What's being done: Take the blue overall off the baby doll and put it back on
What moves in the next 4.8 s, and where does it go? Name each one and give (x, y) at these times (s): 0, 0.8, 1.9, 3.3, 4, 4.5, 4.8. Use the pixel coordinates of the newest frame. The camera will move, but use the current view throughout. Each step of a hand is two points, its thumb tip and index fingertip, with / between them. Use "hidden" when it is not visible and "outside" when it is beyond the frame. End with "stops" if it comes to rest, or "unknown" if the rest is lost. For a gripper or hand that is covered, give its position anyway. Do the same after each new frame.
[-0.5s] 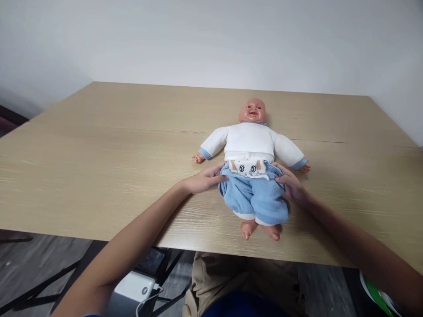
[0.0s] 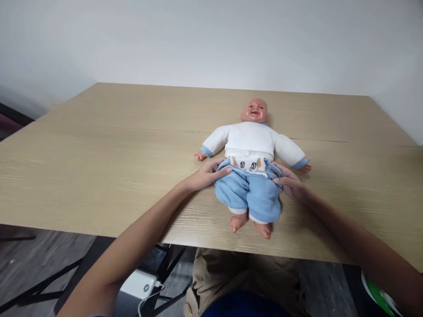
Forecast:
baby doll in white shirt: (251, 152) (250, 160) (248, 161) (252, 160) (253, 162) (252, 158) (251, 159)
blue fleece overalls: (249, 187) (249, 179) (246, 182) (252, 179) (251, 181) (252, 175) (250, 176)
left hand: (234, 170)/(237, 169) (231, 149)/(226, 155) (231, 147)/(236, 148) (227, 147)/(222, 151) (229, 162)/(229, 160) (228, 151)/(232, 150) (226, 151)/(226, 152)
right hand: (271, 181)/(266, 170) (271, 158)/(272, 161) (263, 172)/(266, 168) (275, 154)/(276, 157) (276, 174)/(274, 166) unknown

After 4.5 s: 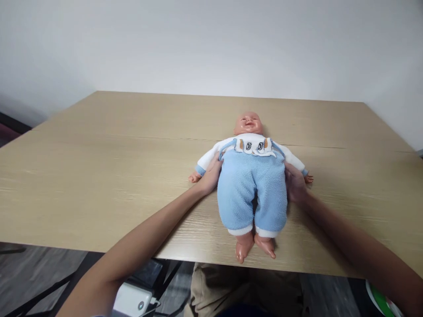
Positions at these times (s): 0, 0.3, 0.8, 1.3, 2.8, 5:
left hand: (228, 158)/(232, 158) (226, 159)/(226, 159) (224, 154)/(221, 159) (226, 154)/(224, 160) (220, 156)/(222, 157) unknown

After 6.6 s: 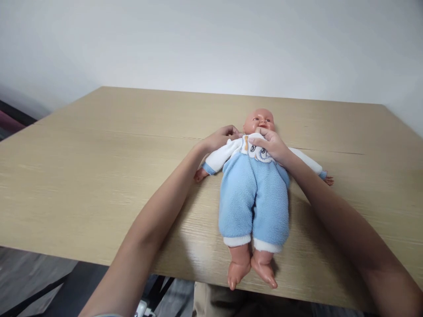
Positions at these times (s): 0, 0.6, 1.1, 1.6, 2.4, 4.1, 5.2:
left hand: (245, 136)/(238, 138) (240, 150)/(237, 140) (267, 144)/(261, 140) (296, 157)/(292, 155) (293, 162)/(295, 160) (291, 143)/(280, 147) (277, 144)/(282, 135)
right hand: (246, 139)/(258, 141) (262, 152)/(275, 151) (309, 179)/(312, 168) (307, 156)/(315, 141) (298, 158)/(280, 149) (289, 159)/(285, 154) unknown

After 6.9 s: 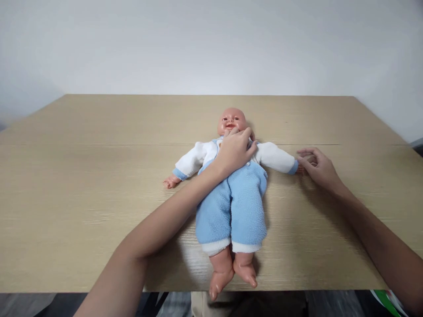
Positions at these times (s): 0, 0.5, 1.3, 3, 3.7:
left hand: (254, 142)/(254, 141) (231, 145)/(228, 139) (211, 164)/(208, 171) (264, 163)/(267, 148) (277, 157)/(273, 146)
right hand: (298, 158)/(299, 154) (265, 180)/(263, 171) (257, 173)/(263, 176) (289, 170)/(291, 160) (280, 171)/(279, 158)

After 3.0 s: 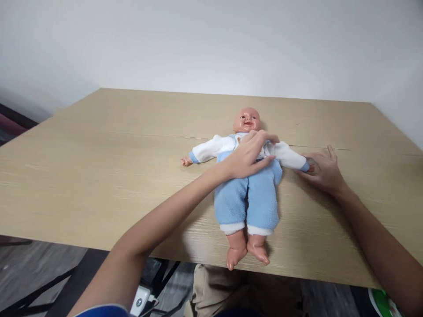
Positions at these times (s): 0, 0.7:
left hand: (275, 158)/(277, 145) (286, 155)/(283, 145)
right hand: (296, 170)/(299, 160) (288, 169)/(288, 157)

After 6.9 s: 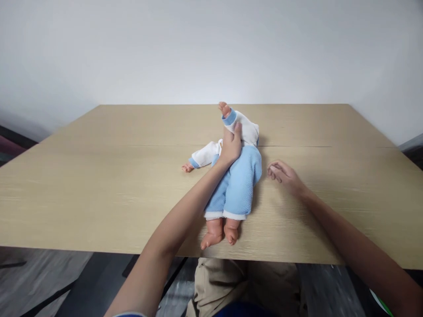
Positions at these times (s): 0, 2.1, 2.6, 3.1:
baby doll in white shirt: (237, 165) outside outside outside
blue fleece overalls: (237, 180) outside (285, 310) outside
right hand: (270, 168)/(270, 170) outside outside outside

